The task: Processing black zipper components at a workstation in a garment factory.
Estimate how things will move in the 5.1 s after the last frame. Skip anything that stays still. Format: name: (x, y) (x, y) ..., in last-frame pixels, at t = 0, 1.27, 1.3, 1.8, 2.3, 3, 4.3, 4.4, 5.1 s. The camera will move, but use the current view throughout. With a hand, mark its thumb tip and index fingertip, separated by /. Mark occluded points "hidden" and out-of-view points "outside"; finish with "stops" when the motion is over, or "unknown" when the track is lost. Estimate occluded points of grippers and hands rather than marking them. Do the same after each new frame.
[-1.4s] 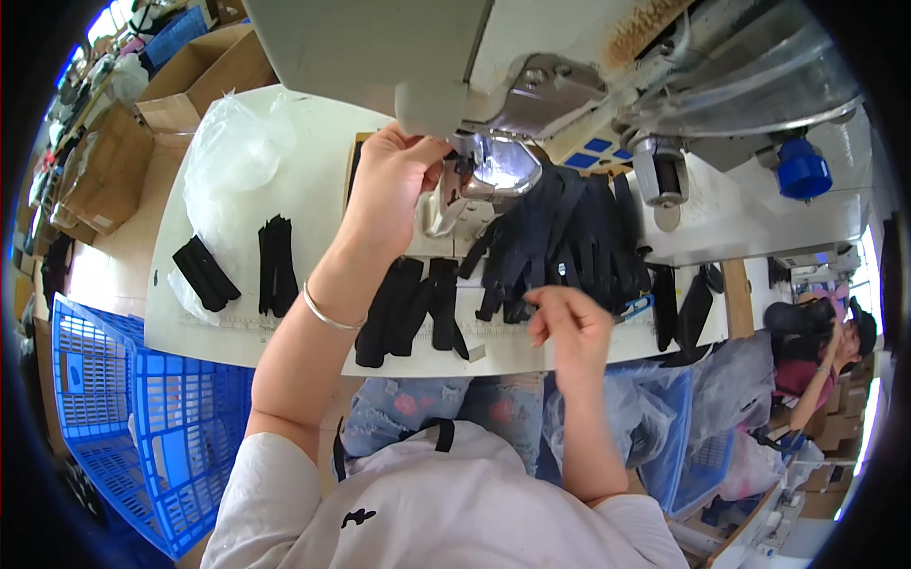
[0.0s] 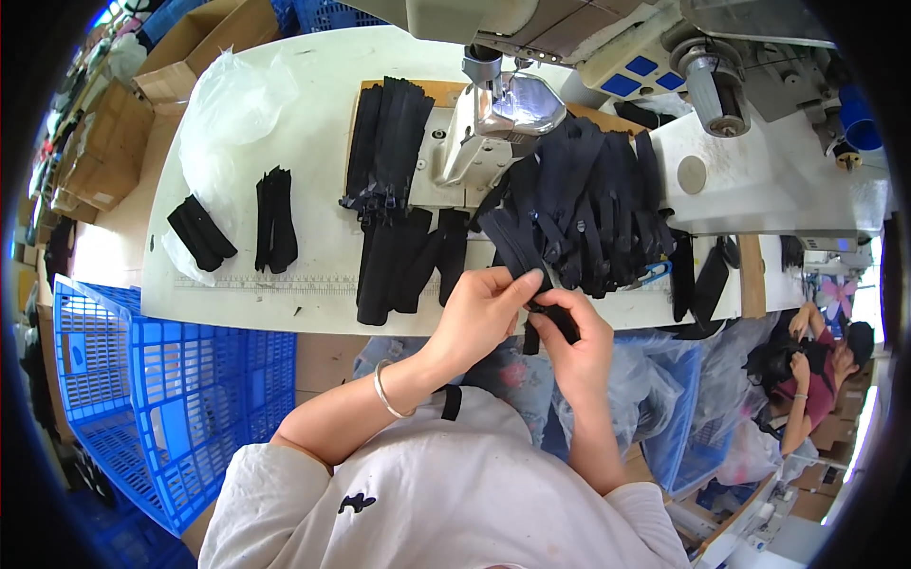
black zipper: (524, 263) (467, 252) (458, 246) (423, 237) (429, 235) (439, 221) (471, 175) stops
left hand: (536, 274)/(523, 313) (432, 264)/(437, 276) (434, 269)/(441, 280) (425, 267)/(444, 289) (452, 271)/(452, 284) (465, 273)/(465, 276) (478, 138)/(471, 146) (486, 137)/(465, 138) (498, 120)/(457, 100)
right hand: (539, 317)/(547, 295) (495, 298)/(488, 284) (488, 295)/(480, 282) (459, 295)/(460, 289) (464, 288)/(461, 301) (472, 290)/(466, 299) (483, 263)/(487, 268) (482, 262)/(485, 266) (481, 242)/(483, 251)

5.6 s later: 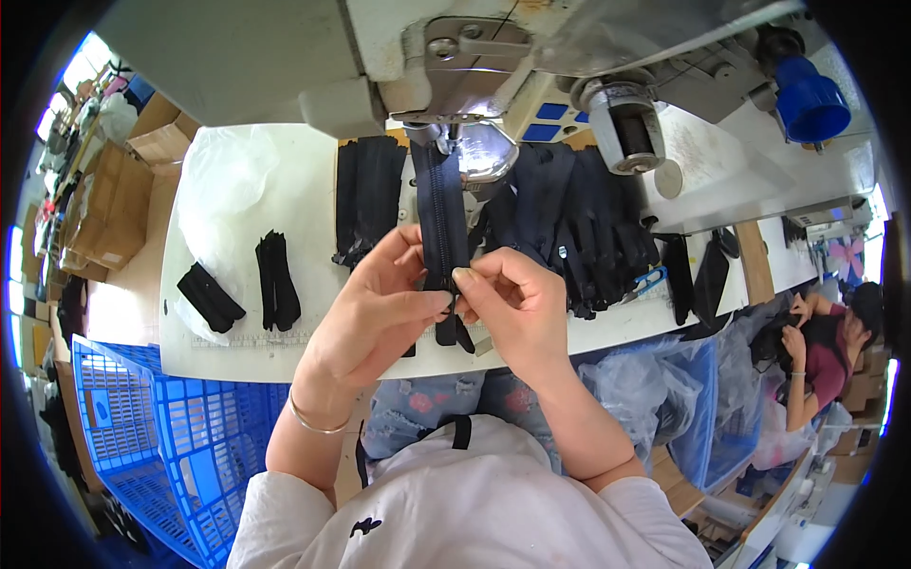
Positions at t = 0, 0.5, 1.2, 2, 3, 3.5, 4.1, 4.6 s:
black zipper: (443, 225) (443, 210) (440, 174) (413, 151) hidden hidden hidden hidden
black zipper: hidden hidden hidden hidden (561, 173) (514, 254) (530, 315) (486, 309)
left hand: (443, 257)/(442, 236) (443, 249)/(445, 257) (436, 182)/(433, 196) (393, 120)/(393, 133) (536, 273)/(535, 218) (503, 295)/(503, 297) (433, 330)/(409, 314) (424, 317)/(415, 310)
right hand: (460, 276)/(460, 285) (463, 281)/(461, 293) (463, 209)/(458, 225) (532, 279)/(537, 257) (564, 229)/(571, 204) (511, 335)/(504, 325) (546, 376)/(540, 358) (492, 385)/(494, 384)

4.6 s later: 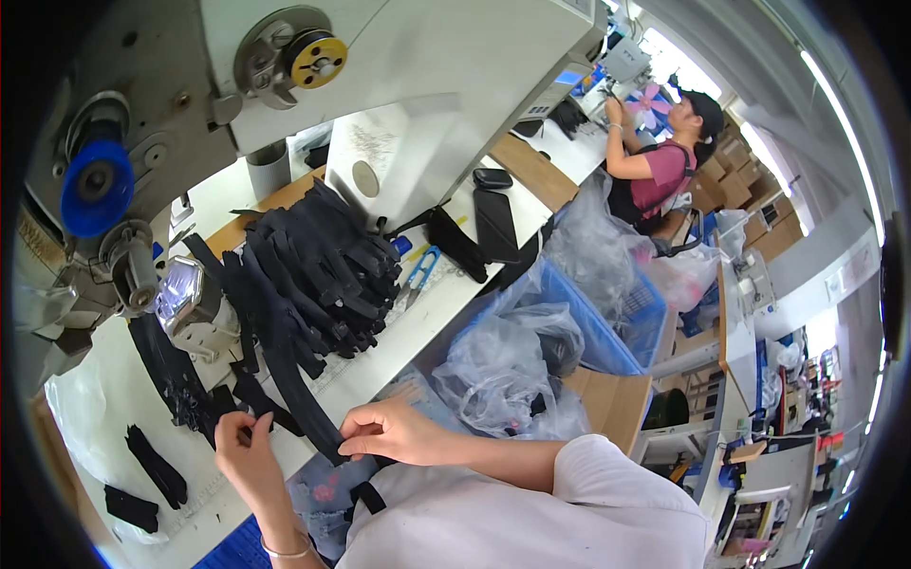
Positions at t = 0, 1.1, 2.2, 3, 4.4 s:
black zipper: (296, 391) (236, 402) (221, 395) (197, 363) (193, 340)
left hand: (266, 426)/(254, 425) (272, 432)/(283, 435) (257, 413)/(263, 415) (184, 344)/(192, 373) (208, 376)/(215, 375)
right hand: (344, 448)/(349, 444) (290, 438)/(300, 434) (282, 427)/(293, 431) (257, 418)/(268, 417) (236, 382)/(250, 385)

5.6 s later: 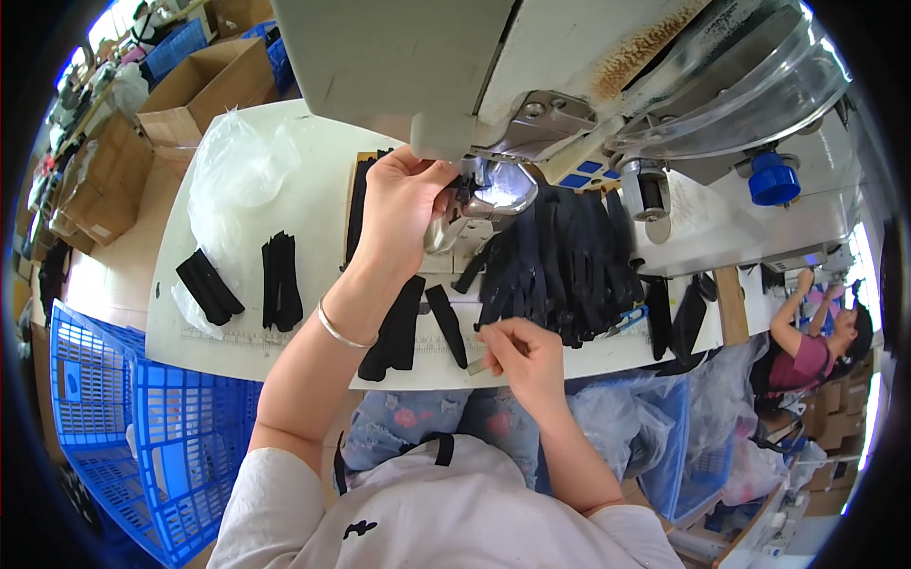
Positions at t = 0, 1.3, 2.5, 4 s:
black zipper: hidden hidden (564, 348) (397, 293)
left hand: (455, 162)/(458, 166) (544, 337)/(533, 284) (543, 370)/(519, 383) (421, 345)/(418, 348)
right hand: (489, 330)/(482, 339) (605, 238)/(608, 224) (547, 417)/(543, 410) (453, 379)/(443, 359)

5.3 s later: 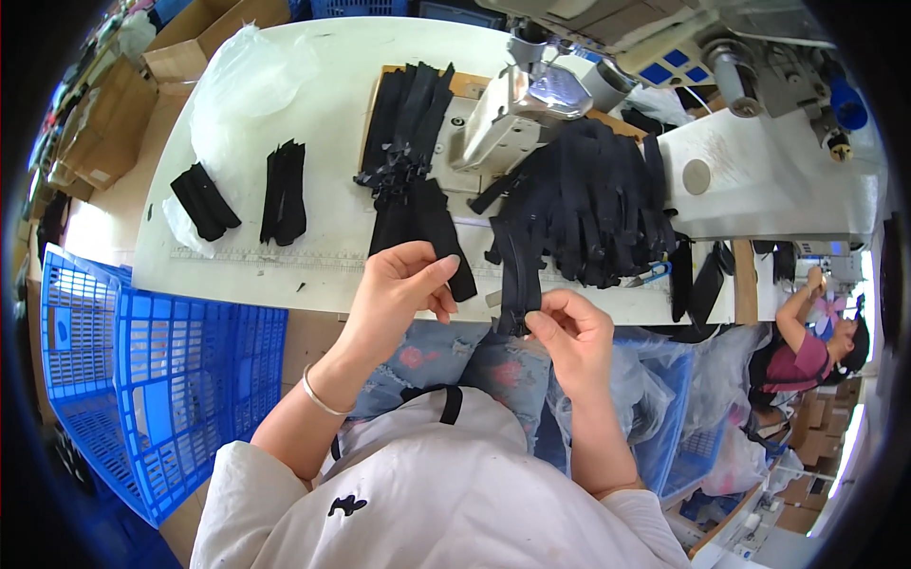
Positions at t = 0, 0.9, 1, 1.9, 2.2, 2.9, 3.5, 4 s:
black zipper: (518, 270) (444, 210) (446, 211) (500, 157) (500, 152) (501, 147) stops
left hand: (452, 261)/(446, 280) (474, 267)/(467, 278) (477, 267)/(469, 278) (507, 136)/(514, 156) (505, 117)/(512, 138) (518, 104)/(504, 137) (498, 177)/(501, 182) (495, 175)/(485, 187)
right hand: (524, 317)/(530, 318) (481, 285)/(477, 297) (482, 286)/(478, 296) (505, 254)/(510, 264) (498, 240)/(505, 246) (498, 219)/(503, 232) (501, 212)/(504, 224) (505, 213)/(511, 233)

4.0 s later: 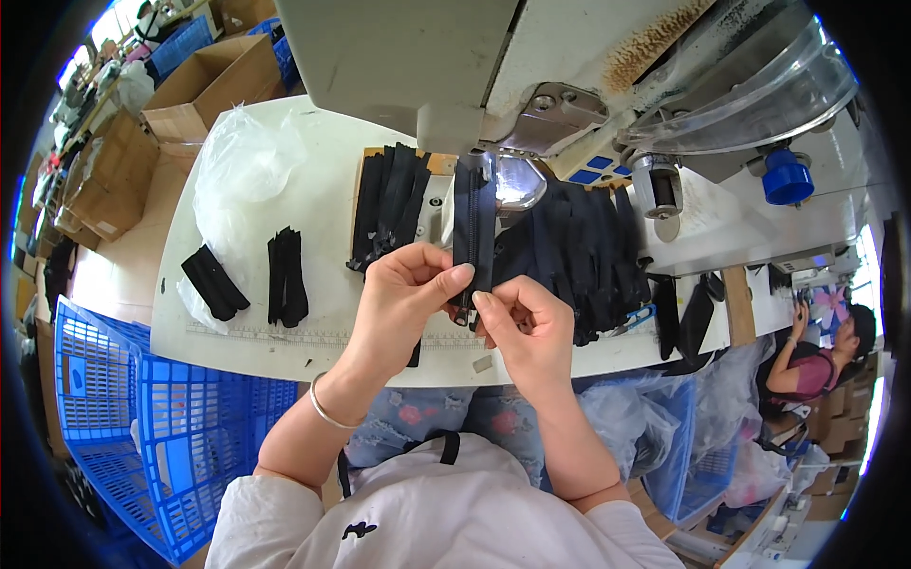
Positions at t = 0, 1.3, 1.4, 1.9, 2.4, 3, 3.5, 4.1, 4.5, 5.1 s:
black zipper: (474, 232) (436, 165) (347, 166) (324, 181) (401, 212) hidden hidden hidden hidden hidden
black zipper: hidden hidden hidden hidden hidden hidden (531, 362) (503, 333) (497, 341) (427, 286)
left hand: (466, 264)/(459, 275) (409, 139)/(414, 150) (353, 166)/(363, 170) (322, 233)/(327, 250) (386, 207)/(382, 220) (559, 329)/(557, 265) (538, 353)/(529, 350) (412, 327)/(391, 320) (411, 330)/(391, 327) (423, 329)/(439, 344)
right hand: (478, 297)/(486, 313) (559, 322)/(568, 306) (540, 318)/(557, 292) (575, 280)/(580, 245) (581, 284)/(583, 252) (579, 287)/(584, 257) (534, 381)/(533, 366) (519, 382)/(519, 351) (511, 395)/(513, 387) (461, 351)/(465, 342)

